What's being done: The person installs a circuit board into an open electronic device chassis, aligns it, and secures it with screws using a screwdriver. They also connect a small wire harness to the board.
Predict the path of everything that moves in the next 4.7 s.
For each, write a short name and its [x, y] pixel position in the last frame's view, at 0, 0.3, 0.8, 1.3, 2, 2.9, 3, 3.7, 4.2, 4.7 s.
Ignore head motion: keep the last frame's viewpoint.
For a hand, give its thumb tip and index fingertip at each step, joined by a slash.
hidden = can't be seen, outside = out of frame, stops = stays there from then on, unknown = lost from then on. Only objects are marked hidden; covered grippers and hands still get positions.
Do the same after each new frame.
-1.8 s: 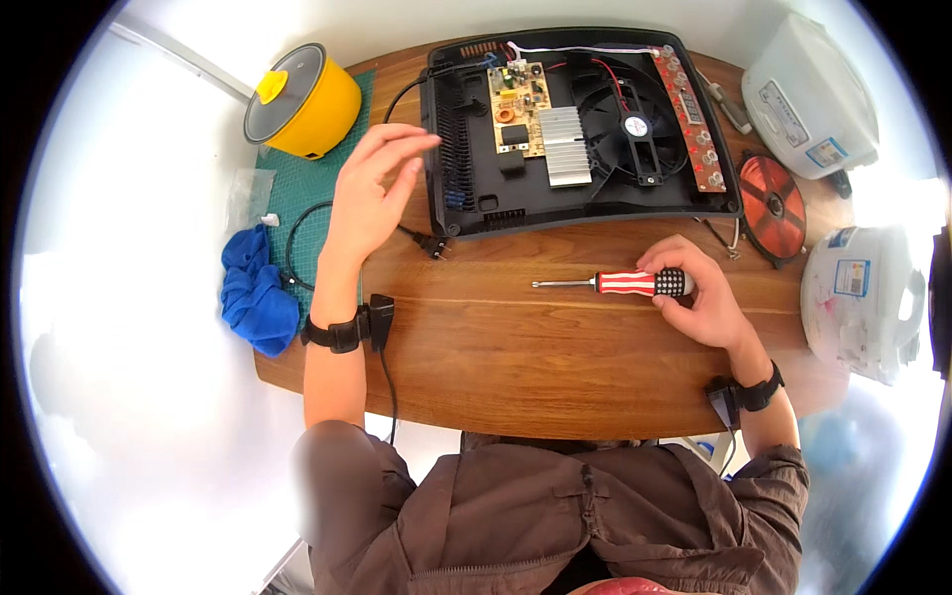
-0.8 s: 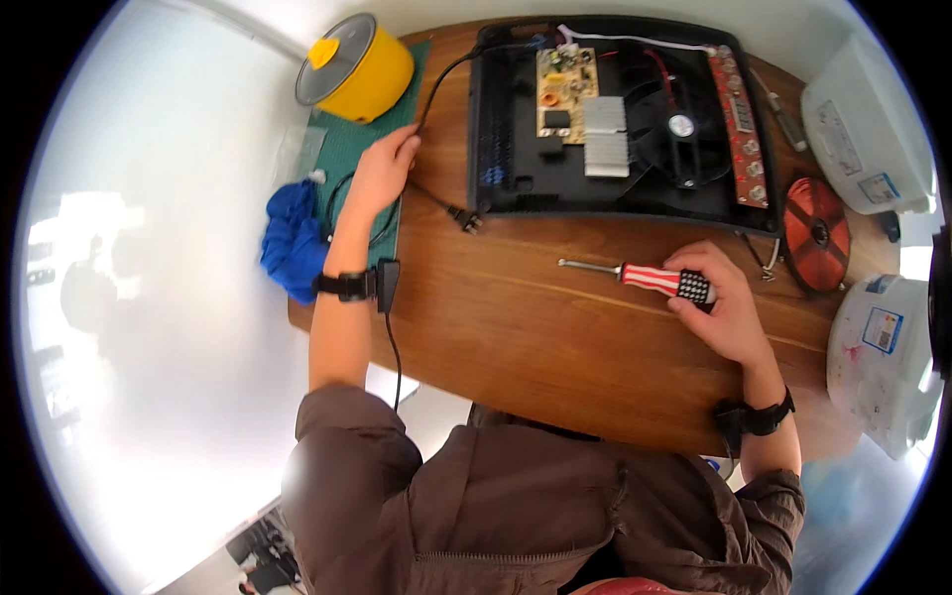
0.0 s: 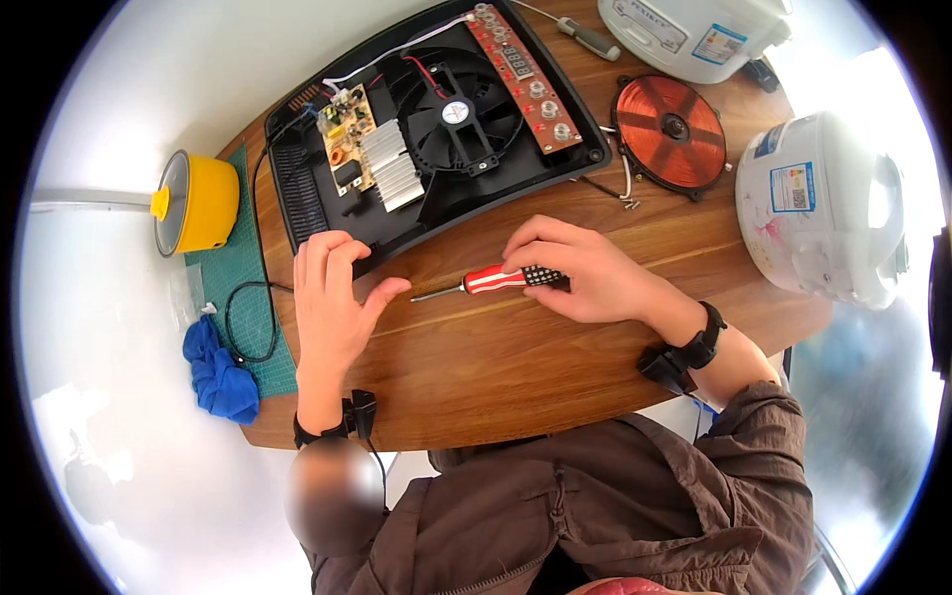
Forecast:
round copper induction coil in black frame: [671, 131] [671, 131] [671, 131] [671, 131] [661, 128] [686, 117] [685, 117] [737, 84] outside [314, 13]
left hand: [395, 276]/[363, 254] [381, 265]/[373, 254] [404, 256]/[378, 239] [641, 209]/[649, 192] [643, 202]/[692, 149] [682, 149]/[706, 131] [680, 147]/[703, 130] [707, 71]/[711, 53] unknown
right hand: [535, 290]/[510, 271] [534, 290]/[509, 275] [533, 287]/[505, 266] [532, 291]/[510, 270] [532, 287]/[518, 265] [531, 287]/[520, 265] [530, 286]/[519, 264] [518, 286]/[502, 258] stops

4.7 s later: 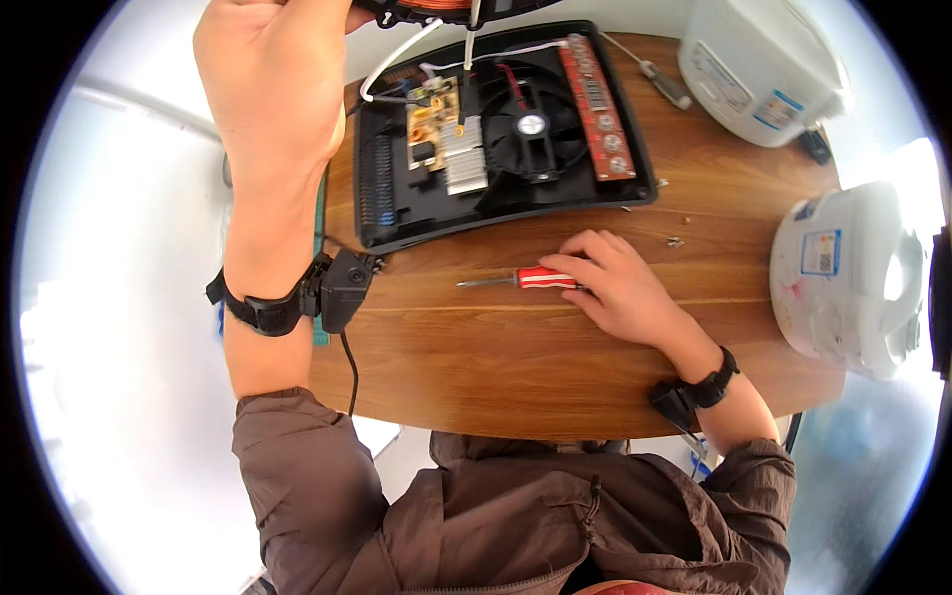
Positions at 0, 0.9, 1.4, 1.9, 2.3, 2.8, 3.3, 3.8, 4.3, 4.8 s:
screwdriver with stars-and-stripes handle: [538, 277] [501, 265] stops
round copper induction coil in black frame: [446, 6] [270, 97] [288, 68] [272, 65] [242, 95] [246, 92] [288, 77] [312, 64] [315, 62] hidden
red wire harness with white connector: hidden hidden [261, 97] [296, 46] [324, 63] [349, 69] [430, 70] [438, 83] [445, 67] [442, 83]
left hand: outside [219, 128]/[217, 114] [244, 121]/[243, 111] [239, 123]/[240, 111] [223, 138]/[212, 123] [223, 100]/[216, 92] [274, 73]/[268, 63] [288, 78]/[278, 67] [293, 76]/[281, 62] [302, 60]/[300, 37]
right hand: [571, 294]/[549, 264] [559, 276]/[528, 245] [566, 276]/[536, 242] [417, 144]/[381, 104] [242, 120]/[200, 87] [371, 60]/[355, 58] [437, 68]/[434, 62] [448, 79]/[444, 73] [452, 63]/[449, 59] [448, 77]/[444, 74]

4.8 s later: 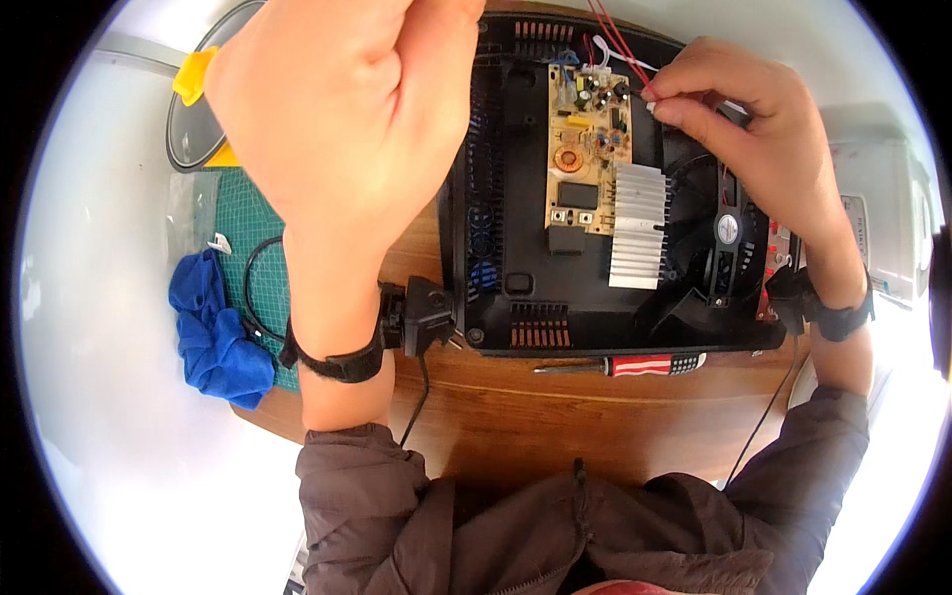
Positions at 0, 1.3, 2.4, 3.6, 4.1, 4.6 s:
red wire harness with white connector: [652, 104] [612, 81] [612, 63] [609, 72] [609, 63] [611, 73]
right hand: [668, 105]/[660, 92] [615, 67]/[614, 68] [628, 57]/[624, 60] [630, 70]/[623, 66] [632, 62]/[630, 57] [623, 64]/[618, 58]

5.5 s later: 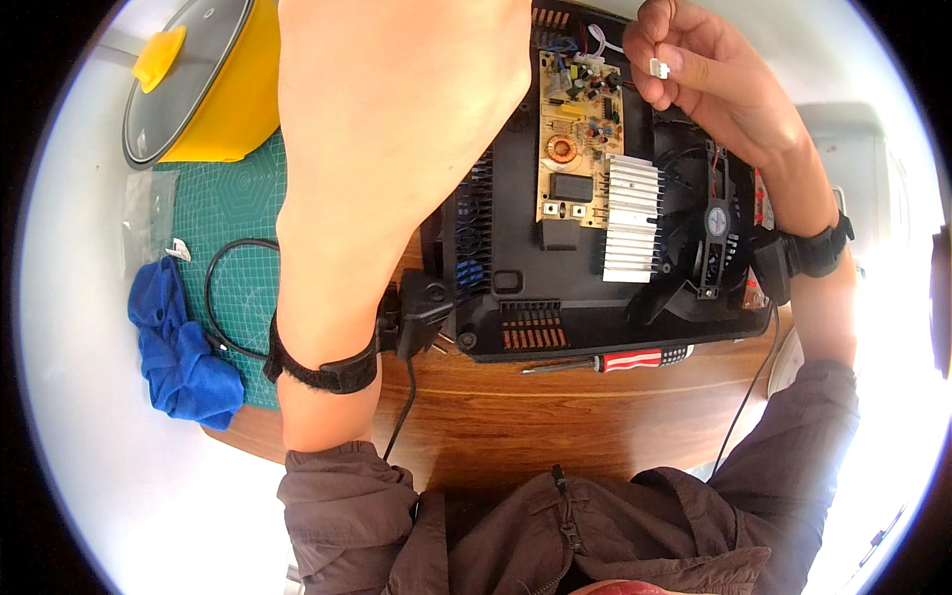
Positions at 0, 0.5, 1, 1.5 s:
red wire harness with white connector: [659, 68] [667, 107] [630, 64] [596, 67]
right hand: [663, 51]/[654, 37] [695, 102]/[670, 82] [642, 70]/[635, 58] [618, 68]/[613, 58]

